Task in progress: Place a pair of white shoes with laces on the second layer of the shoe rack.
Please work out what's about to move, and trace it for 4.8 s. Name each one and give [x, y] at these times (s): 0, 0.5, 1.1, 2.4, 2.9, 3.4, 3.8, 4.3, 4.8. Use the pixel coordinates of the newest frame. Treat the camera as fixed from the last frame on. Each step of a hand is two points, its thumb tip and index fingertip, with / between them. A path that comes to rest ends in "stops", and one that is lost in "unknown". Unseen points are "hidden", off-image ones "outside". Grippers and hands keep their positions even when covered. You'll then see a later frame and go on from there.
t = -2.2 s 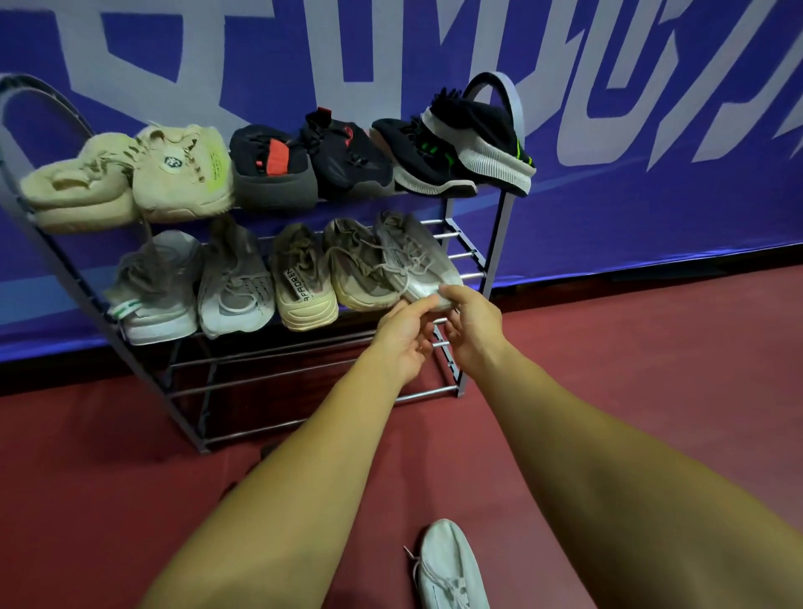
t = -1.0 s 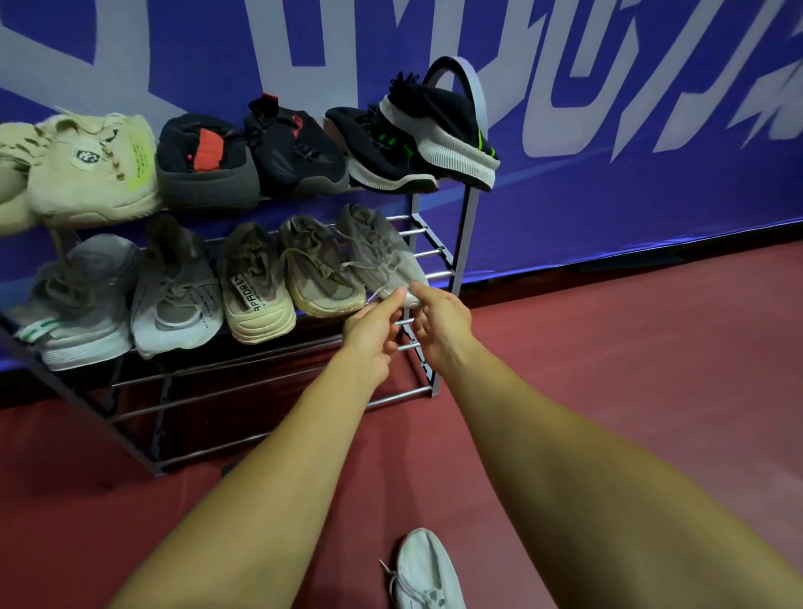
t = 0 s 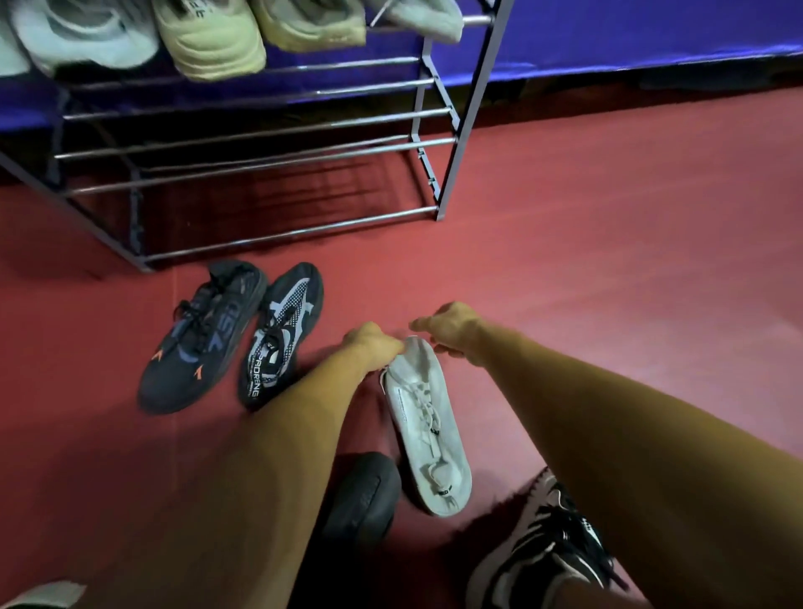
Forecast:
white lace-up sneaker: [425, 424] [430, 422] [405, 348] outside outside outside outside outside outside
left hand: [403, 347]/[389, 356] [398, 370]/[396, 362] [391, 265]/[391, 259] [439, 80]/[432, 77] [505, 1]/outside [447, 3]/[436, 15] [450, 15]/[436, 29] [351, 116]/[350, 143] [257, 251]/[244, 269]
right hand: [408, 326]/[423, 339] [421, 363]/[426, 345] [402, 258]/[425, 255] [456, 75]/[453, 101] [526, 17]/[517, 38] outside outside/[491, 8] [423, 138]/[428, 138] [274, 294]/[274, 300]

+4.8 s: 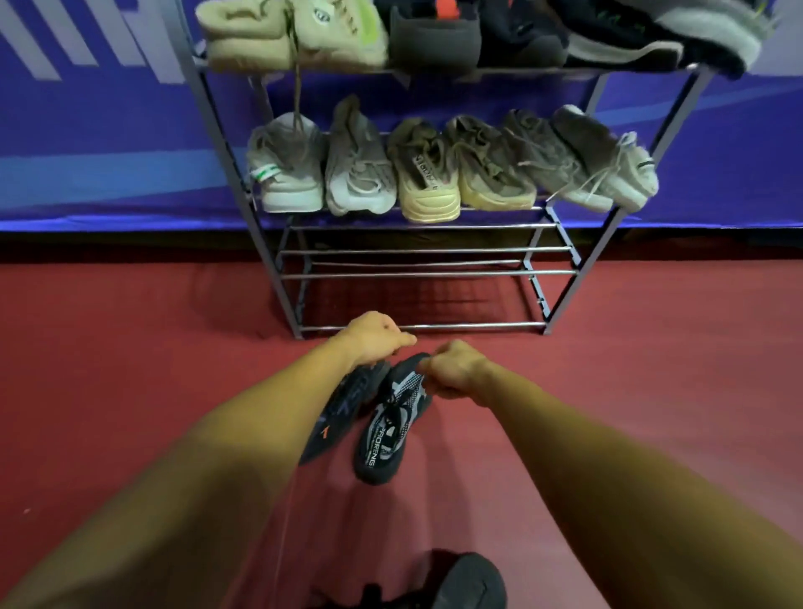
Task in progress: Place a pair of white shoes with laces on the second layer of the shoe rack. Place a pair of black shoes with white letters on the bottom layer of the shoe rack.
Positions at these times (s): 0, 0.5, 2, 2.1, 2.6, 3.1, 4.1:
black shoe with white letters: [394, 417] [395, 412] [325, 273] [320, 266] [312, 252] [316, 244] [310, 245]
left hand: [417, 338]/[400, 350] [385, 427]/[366, 429] [313, 281]/[313, 283] [308, 276]/[305, 276] [307, 271]/[299, 275] [301, 257]/[289, 270] [396, 448]/[392, 445]
right hand: [423, 374]/[426, 380] [397, 441]/[397, 448] [336, 296]/[331, 297] [332, 286]/[328, 283] [325, 264]/[325, 261] [322, 256]/[335, 263] [404, 445]/[415, 451]

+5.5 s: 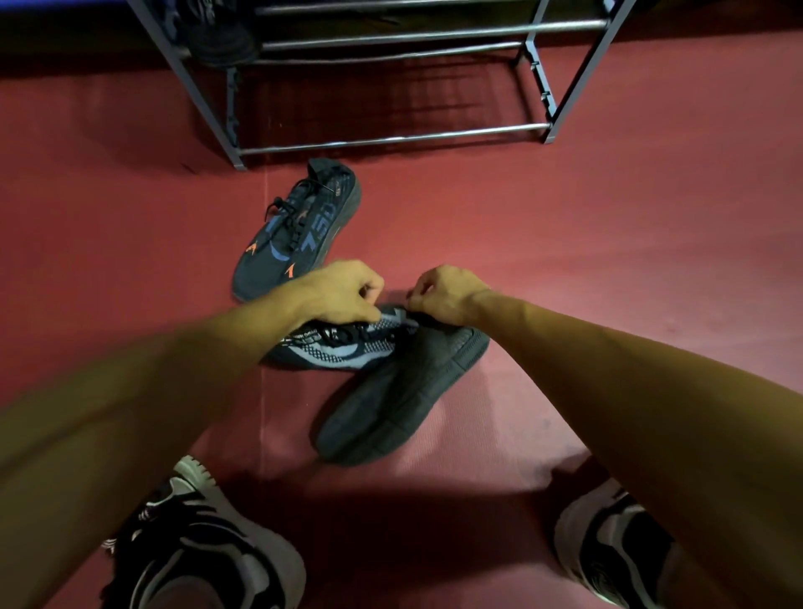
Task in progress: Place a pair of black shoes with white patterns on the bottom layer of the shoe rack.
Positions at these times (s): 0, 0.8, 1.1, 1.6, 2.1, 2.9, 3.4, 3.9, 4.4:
black shoe with white mesh pattern: [341, 342] [343, 101] [358, 53] outside [360, 20] outside outside stops
left hand: [371, 317]/[360, 310] [324, 90]/[311, 83] [345, 53]/[341, 49] [315, 17]/[332, 57] outside/[274, 6] [328, 21]/[310, 37] [299, 33]/[289, 39] [297, 48]/[303, 66] [381, 237]/[375, 251]
right hand: [402, 300]/[413, 304] [370, 104]/[380, 124] [384, 65]/[386, 69] [402, 49]/[404, 52] [458, 22]/[444, 34] [344, 16]/[364, 7] [318, 30]/[340, 21] [312, 36]/[335, 43] [406, 240]/[412, 238]

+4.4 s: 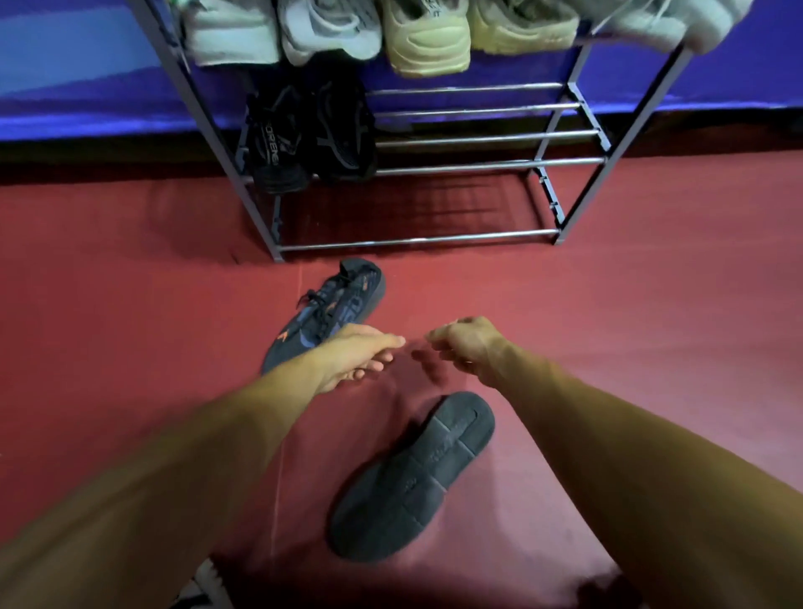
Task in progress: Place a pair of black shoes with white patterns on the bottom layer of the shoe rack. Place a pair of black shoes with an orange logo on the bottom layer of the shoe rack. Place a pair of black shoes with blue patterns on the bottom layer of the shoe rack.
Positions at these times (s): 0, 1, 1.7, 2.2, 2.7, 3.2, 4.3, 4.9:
black shoe with orange logo: [412, 477] [402, 341] [412, 188] [412, 158] [411, 143] [412, 139] [413, 132] [413, 132]
left hand: [405, 338]/[398, 348] [407, 332]/[395, 315] [399, 178]/[408, 170] [383, 200]/[379, 216] [386, 187]/[385, 182] [412, 185]/[408, 190] [347, 231]/[344, 237] [313, 334]/[298, 325]
right hand: [428, 342]/[434, 342] [450, 276]/[473, 270] [420, 182]/[404, 213] [424, 138]/[407, 166] [440, 134]/[431, 156] [433, 156]/[426, 157] [419, 199]/[410, 233] [335, 323]/[348, 332]

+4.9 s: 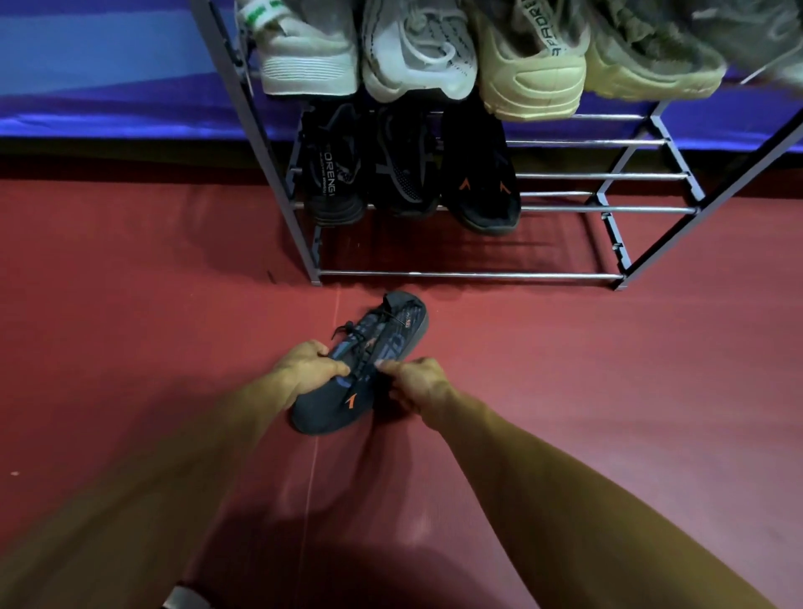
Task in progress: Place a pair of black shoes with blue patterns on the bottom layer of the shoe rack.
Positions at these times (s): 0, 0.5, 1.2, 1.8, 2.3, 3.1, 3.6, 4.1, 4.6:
black shoe with blue 750 pattern: [360, 363] [388, 365] [583, 380] [732, 281] [681, 198] [705, 157] [685, 150] [666, 136] [798, 135]
left hand: [348, 370]/[332, 358] [347, 380]/[358, 365] [465, 333]/[476, 324] [548, 241]/[545, 238] [563, 224]/[564, 237] [580, 223]/[573, 229] [587, 218]/[579, 230] [515, 215]/[508, 225] [520, 215]/[512, 235]
right hand: [374, 363]/[387, 374] [399, 363]/[409, 366] [623, 312]/[623, 333] [624, 283]/[609, 283] [592, 287]/[573, 279] [601, 217]/[563, 241] [592, 226]/[583, 226] [578, 199]/[575, 209] [564, 210]/[561, 232]

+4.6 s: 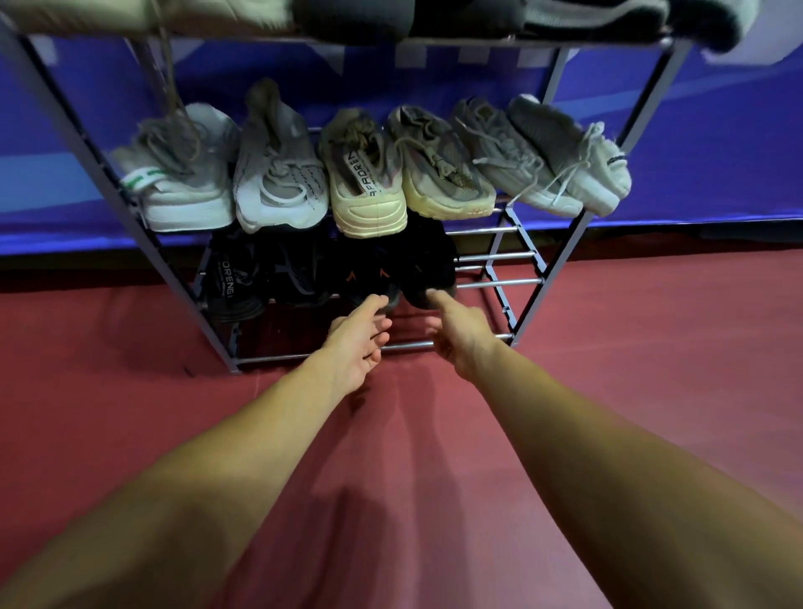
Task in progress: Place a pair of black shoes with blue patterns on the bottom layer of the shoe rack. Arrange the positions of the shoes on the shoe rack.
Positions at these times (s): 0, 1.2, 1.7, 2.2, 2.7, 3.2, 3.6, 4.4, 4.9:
cream sneaker with lime stripe: [82, 15] [82, 15] [82, 15] [82, 15] outside outside outside outside outside
left hand: [391, 300]/[390, 316] [221, 27]/[239, 83] outside/[230, 8] outside/[174, 14] outside/[89, 3] outside outside outside outside
right hand: [428, 292]/[429, 311] [288, 122]/[297, 138] [262, 132]/[259, 145] [296, 132]/[278, 140] outside outside outside outside outside

